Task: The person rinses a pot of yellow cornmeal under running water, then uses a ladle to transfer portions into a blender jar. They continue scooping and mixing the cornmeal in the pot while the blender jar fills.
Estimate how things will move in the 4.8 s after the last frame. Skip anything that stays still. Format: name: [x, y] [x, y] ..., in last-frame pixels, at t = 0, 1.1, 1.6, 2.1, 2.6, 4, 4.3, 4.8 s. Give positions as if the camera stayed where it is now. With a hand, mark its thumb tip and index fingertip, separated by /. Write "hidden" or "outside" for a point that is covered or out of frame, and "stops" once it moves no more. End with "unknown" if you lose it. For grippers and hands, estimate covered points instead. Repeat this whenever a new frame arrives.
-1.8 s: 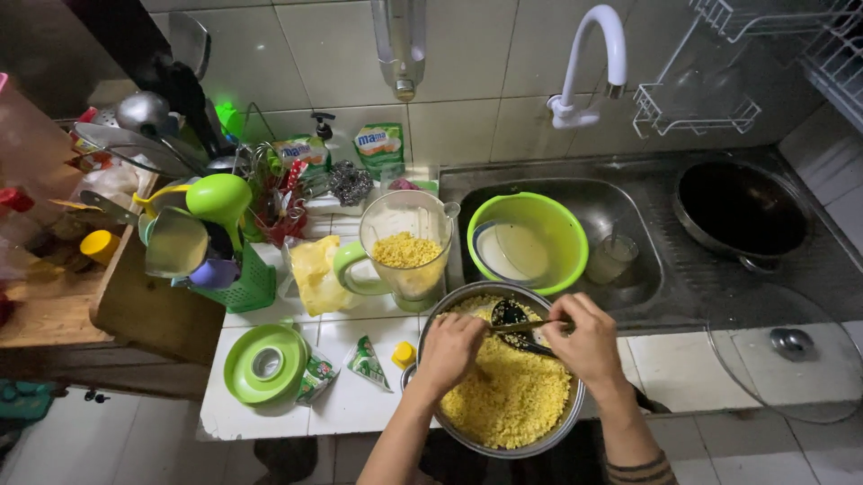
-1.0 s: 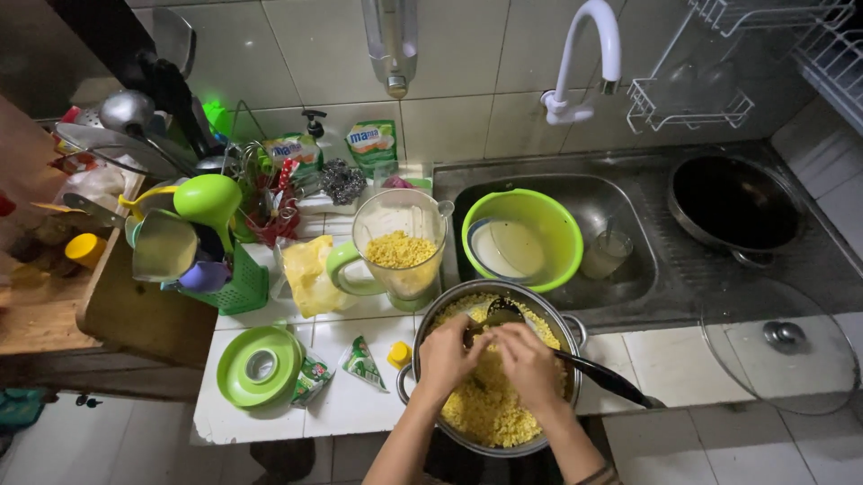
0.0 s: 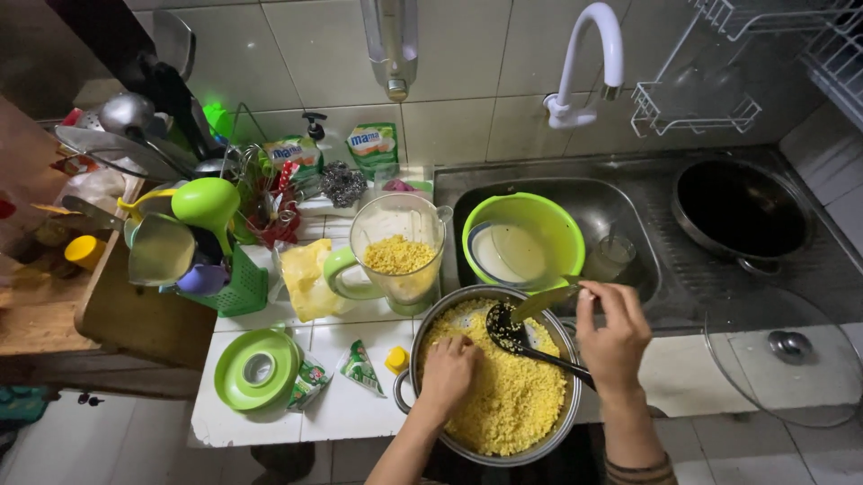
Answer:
long dark green pandan leaf: [543, 299] [511, 293] [481, 250] [521, 277] hidden [198, 296] [250, 325] [259, 308]
left hand: [473, 356]/[475, 351] [511, 315]/[515, 325] [484, 282]/[483, 289] [508, 322]/[506, 305] [501, 372]/[503, 362] [146, 427]/[154, 412] [164, 420]/[173, 405] [133, 393]/[210, 372]
right hand: [586, 293]/[585, 285] [509, 339]/[515, 344] [503, 360]/[493, 360] [530, 299]/[531, 293] [655, 303]/[659, 286] [218, 313]/[220, 310] [272, 307]/[272, 305] [247, 349]/[252, 322]

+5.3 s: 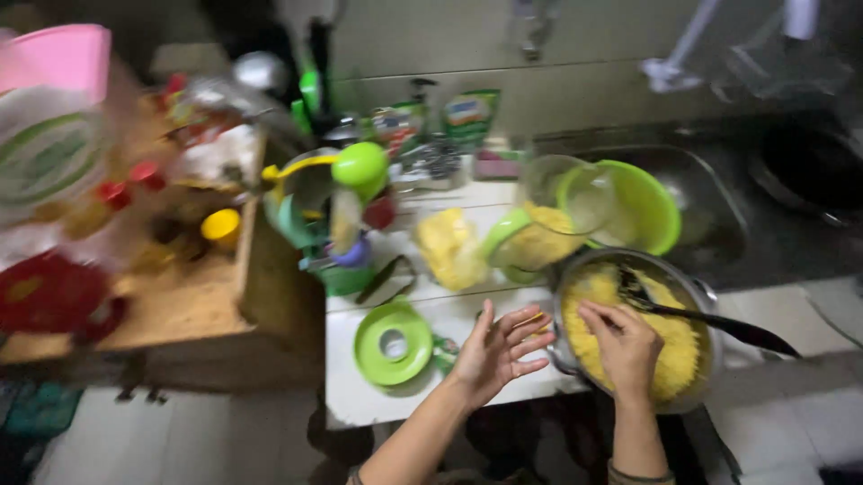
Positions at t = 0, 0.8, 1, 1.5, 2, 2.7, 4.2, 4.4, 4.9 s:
left hand: [490, 303]/[540, 311] [596, 275]/[620, 282] [584, 279]/[600, 280] [645, 314]/[621, 283] [640, 347]/[656, 300] [637, 373]/[667, 334] [634, 331]/[649, 293] [635, 332]/[648, 300] [643, 339]/[652, 302]
right hand: [578, 312]/[579, 307] [642, 335]/[631, 322] [651, 315]/[645, 301] [660, 311]/[655, 292] [668, 318]/[656, 301] [646, 294]/[632, 286] [651, 326]/[639, 308] [654, 331]/[641, 311] [660, 335]/[646, 319]

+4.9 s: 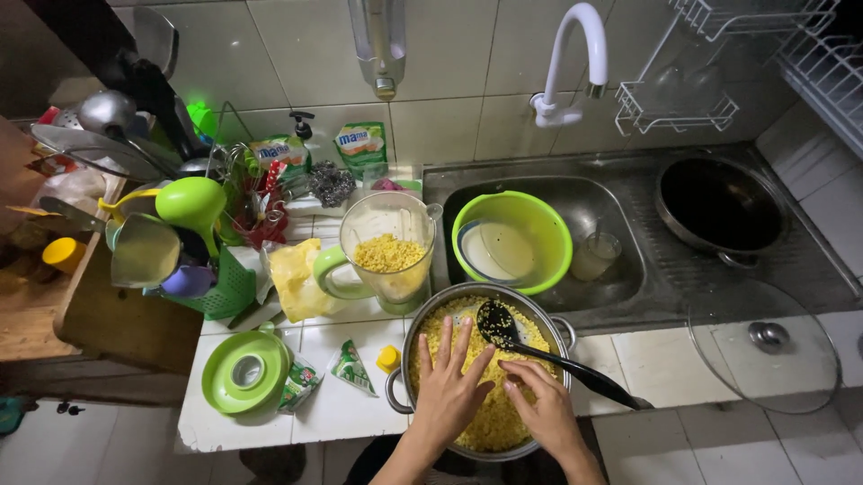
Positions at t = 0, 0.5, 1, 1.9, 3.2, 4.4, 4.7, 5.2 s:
left hand: [491, 385]/[493, 347] [490, 383]/[491, 354] [495, 385]/[493, 365] [499, 382]/[491, 374] [500, 372]/[495, 347] [495, 388]/[494, 390] [498, 394]/[498, 387] [505, 396]/[499, 387]
right hand: [505, 382]/[499, 363] [507, 386]/[499, 365] [507, 390]/[501, 366] [508, 395]/[500, 373] [509, 390]/[505, 362] [509, 399]/[502, 370] stops

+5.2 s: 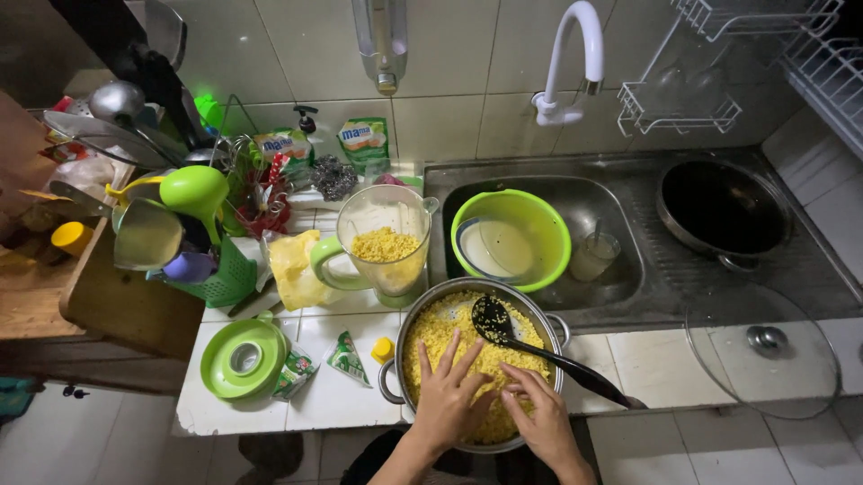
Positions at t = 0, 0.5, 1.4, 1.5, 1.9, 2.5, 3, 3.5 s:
left hand: [496, 390]/[490, 380] [480, 385]/[487, 358] [481, 370]/[475, 372] [481, 370]/[477, 365] [484, 373]/[480, 342] [488, 375]/[479, 337] [481, 378]/[466, 335] [483, 378]/[452, 325]
right hand: [503, 394]/[499, 363] [500, 394]/[498, 363] [497, 388]/[496, 357] [496, 386]/[496, 357] [506, 376]/[504, 385] [510, 381]/[524, 342] [493, 393]/[517, 350] [493, 392]/[532, 347]

